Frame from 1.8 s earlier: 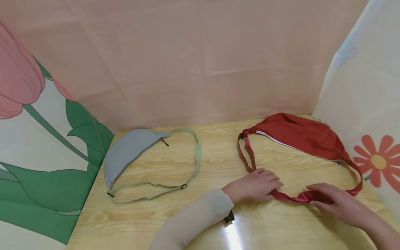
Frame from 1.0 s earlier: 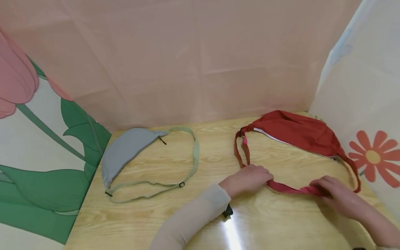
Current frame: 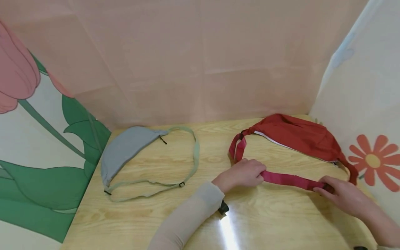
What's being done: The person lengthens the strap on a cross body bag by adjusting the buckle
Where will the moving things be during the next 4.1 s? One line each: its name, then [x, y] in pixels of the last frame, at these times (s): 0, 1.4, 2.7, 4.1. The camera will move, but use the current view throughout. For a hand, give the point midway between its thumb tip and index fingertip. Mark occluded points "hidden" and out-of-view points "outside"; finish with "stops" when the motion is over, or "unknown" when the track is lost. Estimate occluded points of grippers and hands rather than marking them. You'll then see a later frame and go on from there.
left hand: [268, 177] [261, 164] [295, 170] [302, 171]
right hand: [324, 191] [323, 181] [316, 172] [316, 174]

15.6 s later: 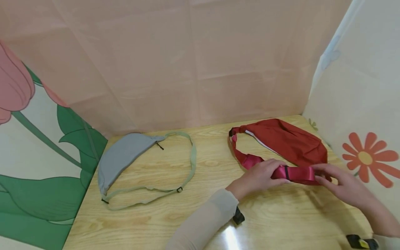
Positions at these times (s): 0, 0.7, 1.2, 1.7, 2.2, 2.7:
left hand: [295, 175] [292, 175] [289, 175] [285, 175] [279, 177] [278, 180]
right hand: [320, 173] [319, 180] [325, 177] [328, 172] [330, 168] [327, 168]

